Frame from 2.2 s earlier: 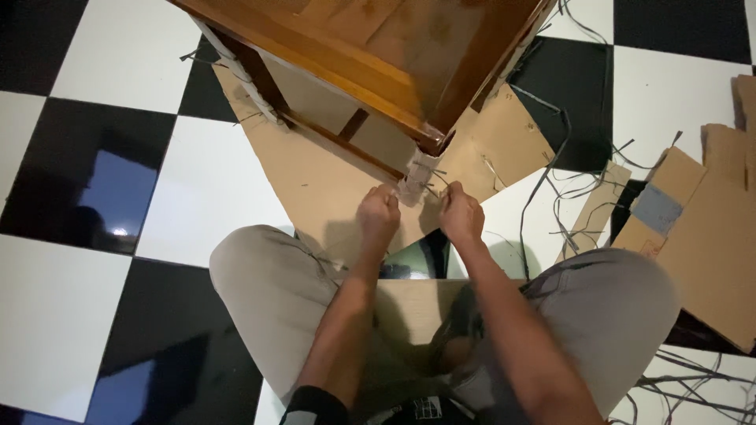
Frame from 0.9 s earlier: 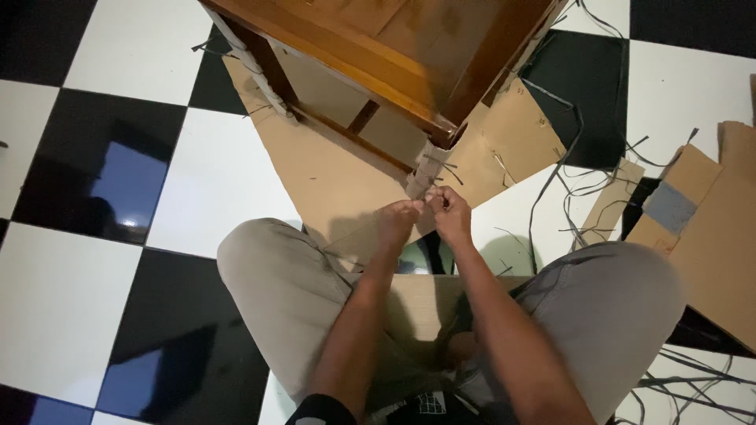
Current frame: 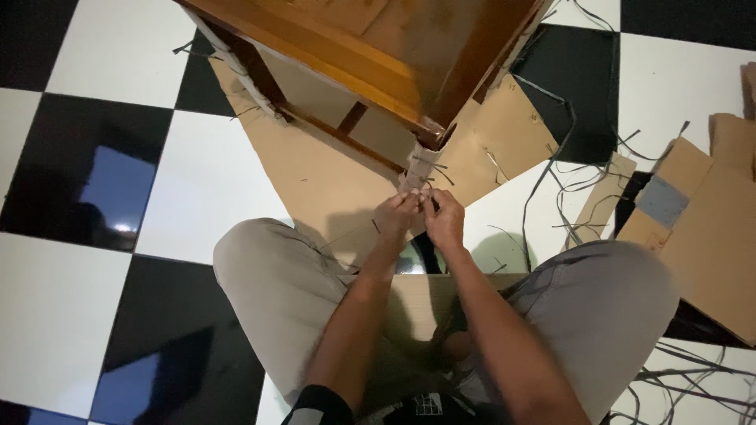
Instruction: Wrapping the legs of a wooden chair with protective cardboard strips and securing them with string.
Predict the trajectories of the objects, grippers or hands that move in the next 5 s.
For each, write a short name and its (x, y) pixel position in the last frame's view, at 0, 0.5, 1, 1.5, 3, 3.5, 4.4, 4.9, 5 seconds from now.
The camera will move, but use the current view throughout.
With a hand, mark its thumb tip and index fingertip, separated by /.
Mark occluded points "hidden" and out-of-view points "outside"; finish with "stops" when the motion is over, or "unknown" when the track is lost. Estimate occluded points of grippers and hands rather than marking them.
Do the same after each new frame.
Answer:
short black string: hidden hidden hidden hidden hidden hidden (559, 209) (560, 223) (558, 225)
left hand: (408, 201)/(416, 207) (412, 194)/(415, 196) (412, 194)/(415, 199) (411, 196)/(411, 205) (398, 187)/(398, 203) (412, 199)/(410, 203) (465, 224)/(464, 226) (458, 230)/(453, 235) (455, 231)/(449, 236)
right hand: (422, 198)/(423, 202) (422, 200)/(424, 204) (423, 198)/(425, 196) (422, 201)/(422, 201) (437, 202)/(435, 202) (432, 218)/(432, 221) (472, 246)/(474, 246) (536, 242)/(543, 236) (536, 244)/(544, 235)

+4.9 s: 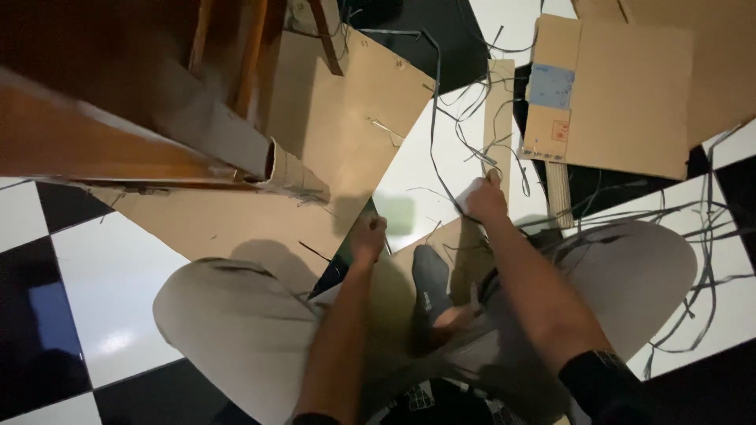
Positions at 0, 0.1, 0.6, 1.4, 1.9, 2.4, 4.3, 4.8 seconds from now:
short black string: (486, 165) (486, 167) (409, 197) (345, 215) (351, 210) (331, 226) (325, 227) (325, 220)
left hand: (385, 221)/(385, 225) (383, 224)/(382, 228) (386, 215)/(385, 213) (355, 212)/(360, 212) (316, 219)/(312, 218) (316, 230)/(309, 214) (303, 241)/(304, 241) (327, 230)/(327, 229)
right hand: (472, 192)/(477, 183) (473, 193)/(479, 181) (419, 192)/(414, 185) (379, 227)/(378, 227) (399, 204)/(396, 207) (348, 203)/(348, 196) (355, 204)/(372, 206) (344, 223)/(345, 220)

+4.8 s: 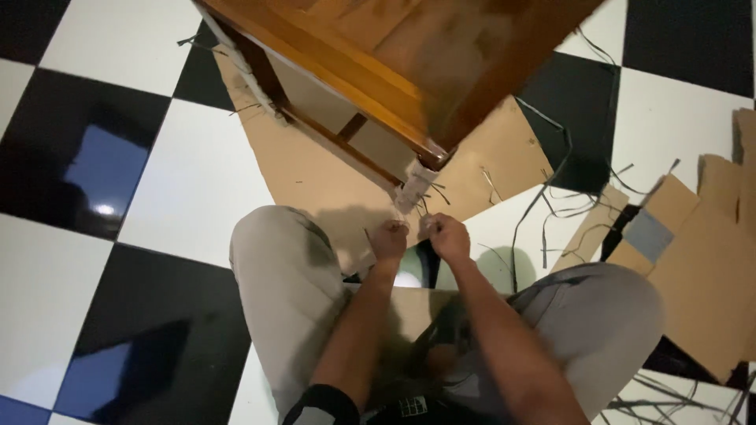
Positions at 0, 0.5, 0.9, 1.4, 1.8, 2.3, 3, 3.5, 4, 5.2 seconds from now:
left hand: (405, 225)/(404, 225) (408, 221)/(410, 226) (405, 229)/(406, 228) (407, 237)/(410, 242) (404, 235)/(406, 238) (406, 224)/(404, 220) (409, 226)/(415, 229) (401, 227)/(403, 230) (393, 219)/(393, 221) (414, 232)/(416, 232)
right hand: (431, 227)/(429, 225) (418, 243)/(414, 243) (420, 250)/(415, 241) (417, 228)/(415, 222) (415, 228)/(413, 227) (417, 228)/(418, 234) (420, 231)/(421, 238) (436, 235)/(436, 229) (447, 226)/(453, 223) (428, 223)/(428, 224)

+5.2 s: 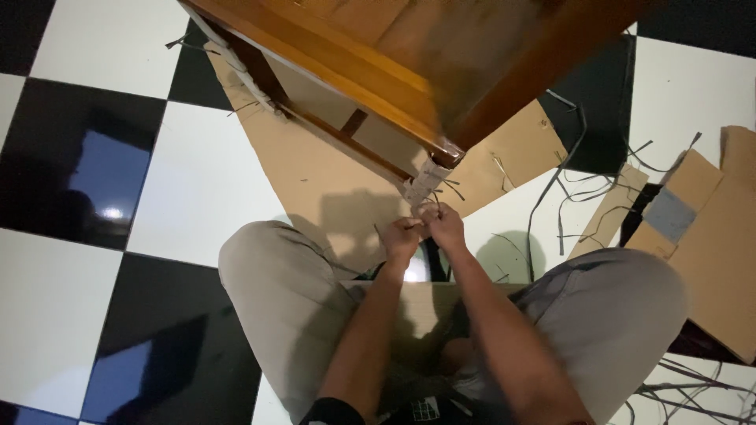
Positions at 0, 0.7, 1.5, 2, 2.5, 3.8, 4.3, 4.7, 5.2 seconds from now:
wooden chair: (402, 65) (402, 65) (402, 65) (402, 65) (402, 65) (402, 65) (402, 65) (402, 65) (393, 52)
left hand: (414, 224)/(417, 223) (410, 218)/(408, 238) (411, 214)/(414, 215) (412, 217)/(414, 225) (412, 218)/(413, 222) (397, 207)/(399, 213) (376, 202)/(379, 200) (370, 148)/(365, 145) (320, 59)/(306, 68)
right hand: (426, 214)/(426, 215) (425, 218)/(423, 214) (420, 218)/(417, 219) (422, 218)/(425, 219) (420, 222)/(420, 217) (429, 226)/(434, 222) (437, 225)/(439, 215) (521, 140)/(523, 119) (449, 140)/(530, 77)

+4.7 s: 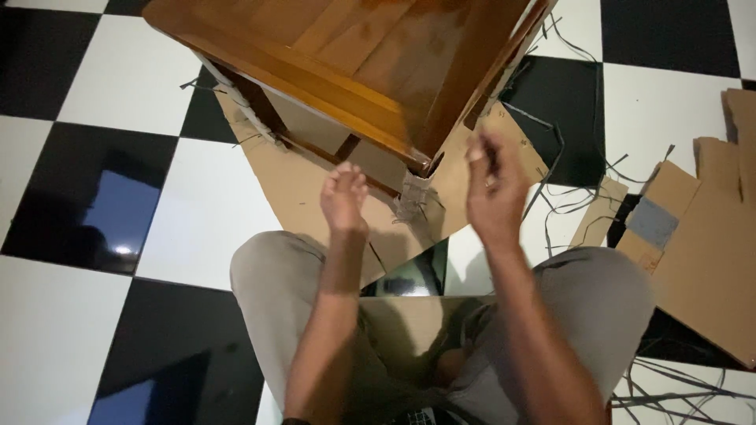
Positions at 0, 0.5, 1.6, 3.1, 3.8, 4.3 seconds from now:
wooden chair: (360, 77) (350, 81) (339, 67) (311, 110) stops
left hand: (351, 171)/(347, 168) (294, 93)/(287, 103) (249, 83)/(268, 73) (457, 240)/(451, 228) (447, 291)/(446, 279) (450, 296)/(450, 283)
right hand: (476, 151)/(476, 133) (407, 153)/(472, 97) (429, 132)/(468, 82) (462, 202)/(469, 182) (445, 305)/(448, 302) (476, 309)/(482, 305)

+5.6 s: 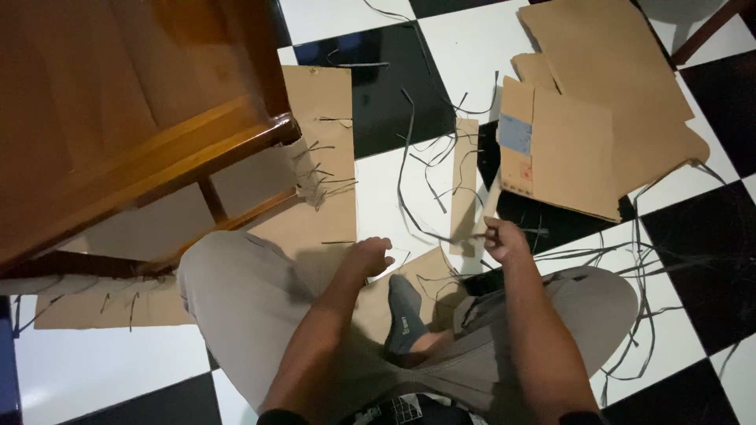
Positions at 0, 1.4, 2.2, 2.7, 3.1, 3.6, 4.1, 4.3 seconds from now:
folded cardboard strip: (491, 203) (307, 201) (194, 240) (161, 240) (170, 237) (207, 227) (232, 226) (242, 222)
left hand: (390, 259)/(389, 248) (345, 197)/(336, 200) (250, 232)/(241, 226) (193, 235)/(198, 238) (196, 236)/(205, 236) (205, 232)/(219, 233) (217, 243)/(233, 245) (212, 239)/(229, 244)
right hand: (487, 219)/(492, 222) (378, 244)/(381, 234) (299, 212)/(305, 202) (276, 207)/(277, 182) (291, 210)/(280, 197) (306, 220)/(285, 200) (314, 226)/(292, 211) (327, 212)/(325, 207)

